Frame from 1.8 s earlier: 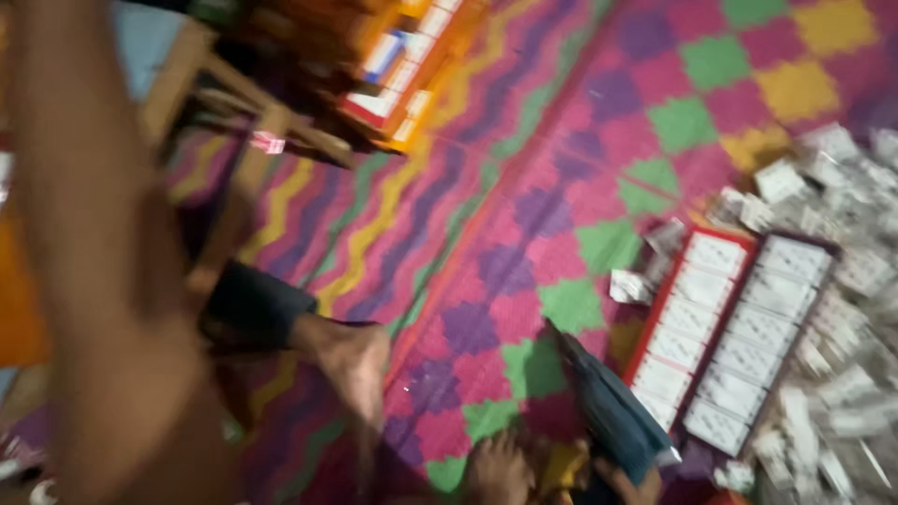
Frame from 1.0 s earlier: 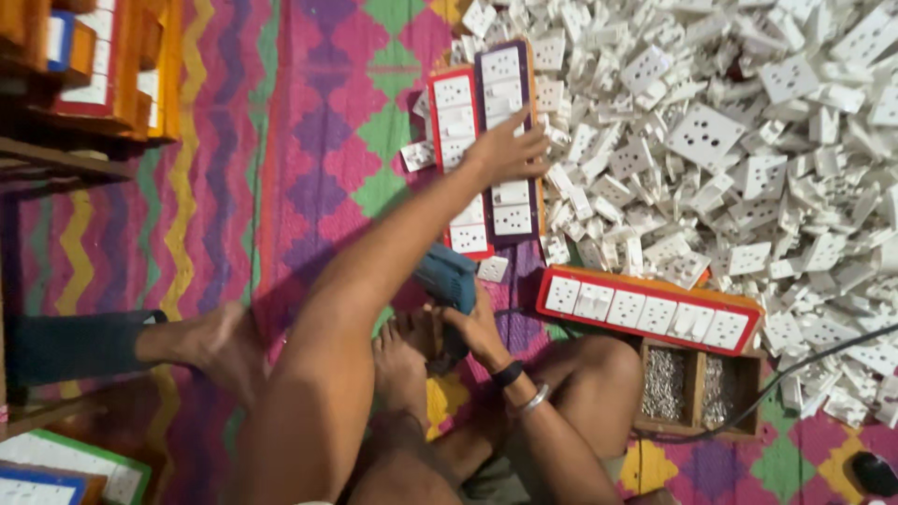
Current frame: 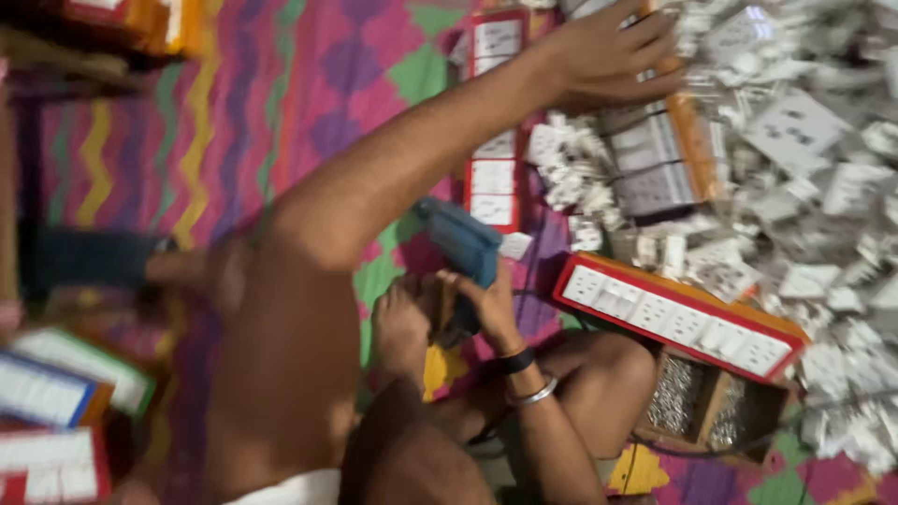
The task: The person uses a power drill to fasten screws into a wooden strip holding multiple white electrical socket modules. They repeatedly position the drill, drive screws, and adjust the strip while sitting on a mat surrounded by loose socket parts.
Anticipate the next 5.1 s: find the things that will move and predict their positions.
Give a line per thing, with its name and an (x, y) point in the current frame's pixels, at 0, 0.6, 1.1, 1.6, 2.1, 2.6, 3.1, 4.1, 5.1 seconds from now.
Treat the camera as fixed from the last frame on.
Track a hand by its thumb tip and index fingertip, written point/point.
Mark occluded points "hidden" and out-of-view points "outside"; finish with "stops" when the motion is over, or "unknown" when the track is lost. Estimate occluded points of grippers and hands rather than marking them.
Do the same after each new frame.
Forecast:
blue power drill: (460, 244) (471, 251) (480, 242) (488, 241) (458, 225) (459, 224) (462, 222) (449, 241) (435, 254)
purple socket panel: (638, 119) (325, 185) (340, 195) (349, 163) (329, 187) (331, 190) (329, 193) (334, 194) (338, 187)
long wooden box: (671, 123) (317, 192) stops
left hand: (627, 91)/(664, 74) (355, 216)/(320, 154) (374, 219)/(342, 165) (379, 192)/(347, 132) (387, 160)/(373, 127) (388, 148)/(384, 129) (386, 153)/(385, 131) (378, 173)/(372, 149) (355, 185)/(347, 158)
right hand: (455, 280)/(454, 255) (460, 287)/(465, 262) (461, 275)/(487, 245) (466, 276)/(488, 246) (445, 272)/(451, 242) (453, 269)/(453, 237) (451, 265)/(451, 239) (437, 279)/(442, 254) (426, 295)/(437, 264)

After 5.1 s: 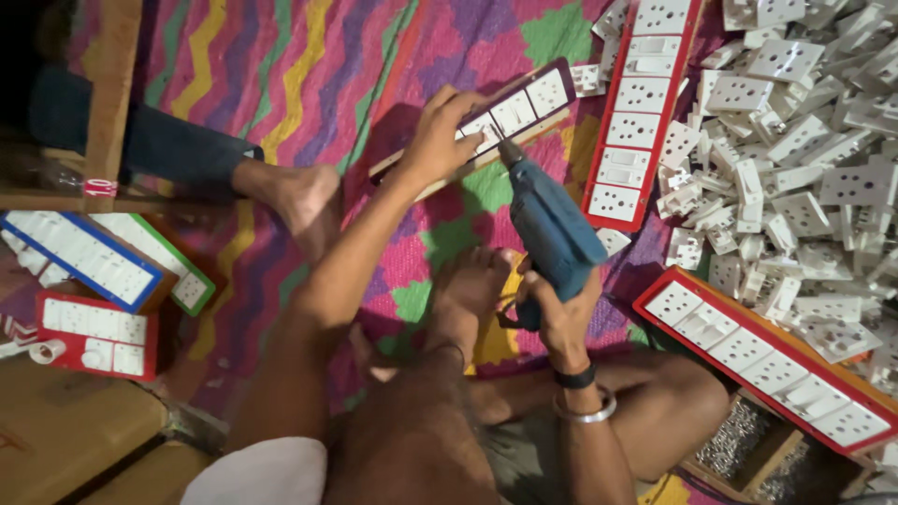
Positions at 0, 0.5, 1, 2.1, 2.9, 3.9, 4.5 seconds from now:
blue power drill: (553, 231) (538, 224) (539, 220) (524, 231) (512, 246) (504, 243) (494, 252)
left hand: (480, 132)/(483, 101) (478, 133)/(478, 110) (475, 135)/(471, 110) (461, 149)/(458, 124) (446, 167)/(436, 139) (440, 164)/(435, 143) (433, 177)/(427, 148)
right hand: (530, 271)/(550, 242) (522, 268)/(539, 246) (521, 265)/(544, 241) (509, 274)/(528, 247) (497, 294)/(525, 251) (492, 287)/(523, 239) (486, 299)/(516, 244)

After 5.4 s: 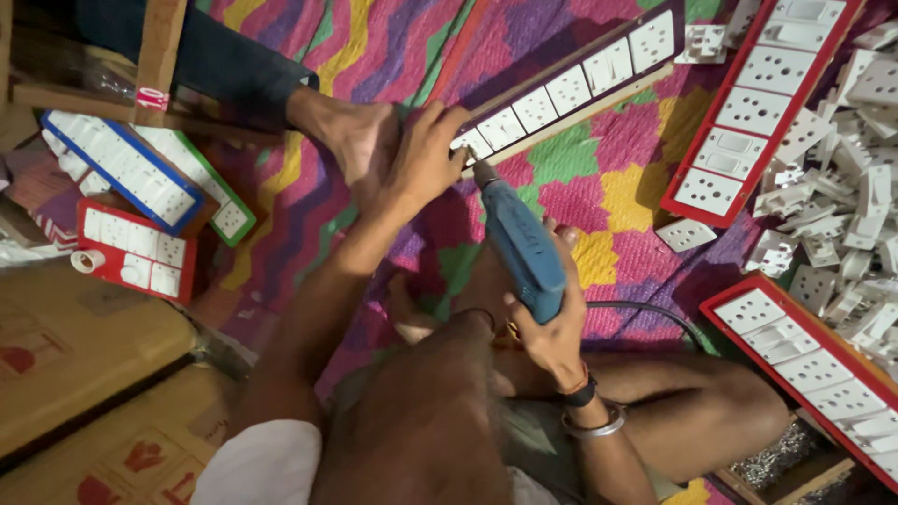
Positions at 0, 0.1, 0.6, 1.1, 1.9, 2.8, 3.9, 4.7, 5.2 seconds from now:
blue power drill: (523, 250) (519, 250) (517, 247) (611, 243) (683, 241) (707, 238) (722, 213) stops
purple socket panel: (556, 93) (555, 94) (552, 95) (549, 93) (518, 70) (537, 117) stops
left hand: (465, 150)/(467, 119) (464, 148)/(463, 123) (462, 150)/(459, 129) (508, 129)/(501, 77) (435, 110)/(419, 58) (500, 147)/(481, 114) (612, 95)/(625, 64) stops
right hand: (510, 299)/(551, 237) (507, 299)/(544, 236) (504, 292)/(538, 231) (581, 284)/(607, 250) (650, 271)/(681, 244) (671, 275)/(686, 245) (701, 256)/(686, 223) stops

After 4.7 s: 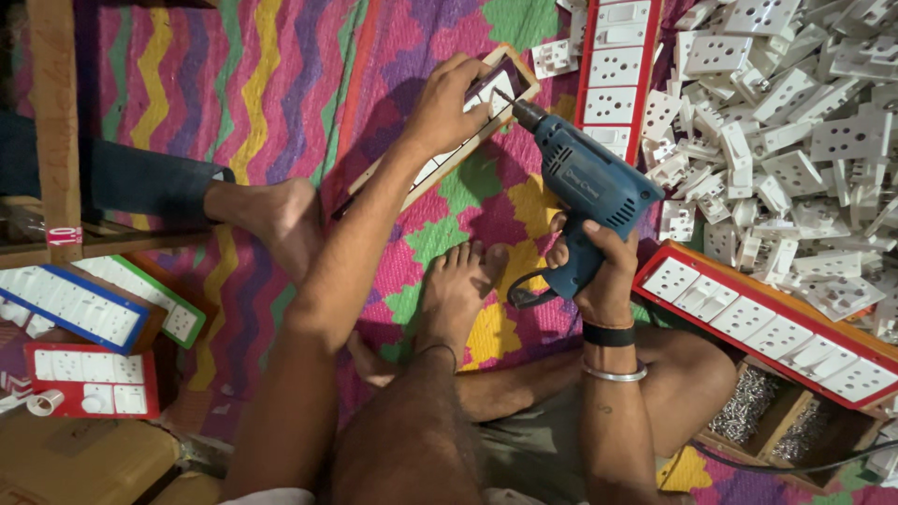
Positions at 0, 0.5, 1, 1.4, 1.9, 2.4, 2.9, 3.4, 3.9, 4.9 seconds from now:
blue power drill: (592, 182) (596, 183) (597, 179) (595, 182) (596, 179) (587, 195) (577, 200) (563, 212) (559, 210) (536, 219)
purple socket panel: (428, 140) (431, 138) (431, 137) (431, 138) (429, 136) (433, 135) (438, 133) stops
left hand: (486, 105)/(486, 78) (488, 106)/(487, 75) (489, 107)/(488, 74) (488, 107)/(488, 75) (485, 107)/(488, 75) (478, 120)/(481, 75) (475, 123)/(470, 94) (452, 140)/(451, 101) (456, 141)/(457, 109) (438, 143)/(434, 121)
right hand: (592, 225)/(572, 201) (594, 224)/(572, 201) (597, 222)/(575, 198) (595, 224)/(572, 201) (589, 219)/(575, 194) (576, 237)/(565, 208) (572, 243)/(559, 213) (556, 252)/(546, 223) (548, 245)/(541, 227) (528, 263)/(522, 233)

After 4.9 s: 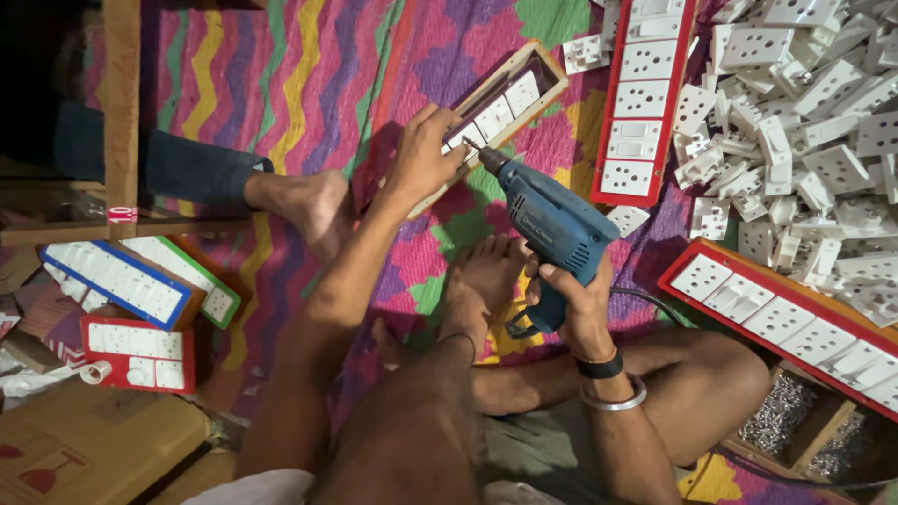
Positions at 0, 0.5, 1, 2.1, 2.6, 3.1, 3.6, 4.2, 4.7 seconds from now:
blue power drill: (556, 224) (545, 233) (529, 241) (505, 254) (497, 250) (491, 258) (483, 261) (469, 272) (512, 243)
left hand: (462, 145)/(457, 124) (450, 159)/(453, 123) (438, 167)/(431, 141) (420, 180)/(411, 154) (415, 188)/(411, 158) (409, 185)/(398, 161) (414, 191)/(399, 165) (384, 199)/(378, 182) (401, 184)/(392, 162)
right hand: (545, 269)/(541, 238) (535, 280)/(540, 247) (523, 291)/(528, 257) (500, 299)/(512, 252) (494, 301)/(517, 235) (488, 309)/(511, 239) (484, 304)/(506, 239) (472, 319)/(483, 252) (510, 288)/(526, 245)

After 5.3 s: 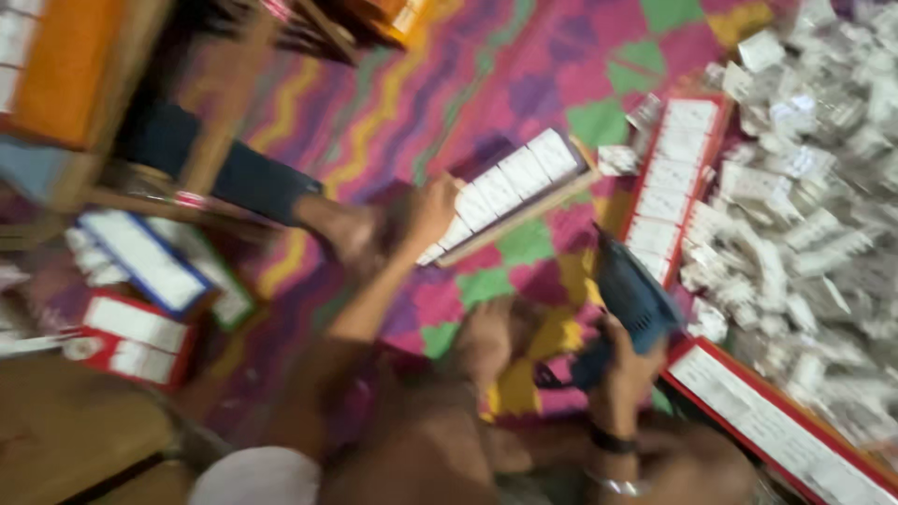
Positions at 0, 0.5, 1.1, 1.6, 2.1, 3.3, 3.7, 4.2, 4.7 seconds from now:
blue power drill: (631, 297) (634, 294) (617, 284) (629, 273) (639, 264) (694, 273) (691, 276) (670, 277) (664, 274)
purple socket panel: (500, 194) (515, 189) (498, 173) hidden hidden hidden hidden hidden hidden
long wooden box: (514, 210) (516, 199) (501, 184) hidden hidden hidden hidden hidden hidden
red socket board: (671, 189) (671, 189) (671, 189) (671, 189) (671, 189) (647, 98) (524, 171) (569, 169) (544, 171)
left hand: (458, 192)/(463, 194) (487, 183)/(482, 176) (498, 212)/(476, 144) (365, 11)/outside (503, 255)/(500, 233) (638, 150)/(653, 72) (538, 203)/(535, 147) (577, 195)/(582, 131) (552, 204)/(554, 138)
right hand: (613, 320)/(634, 307) (610, 307)/(631, 290) (594, 298)/(616, 281) unknown

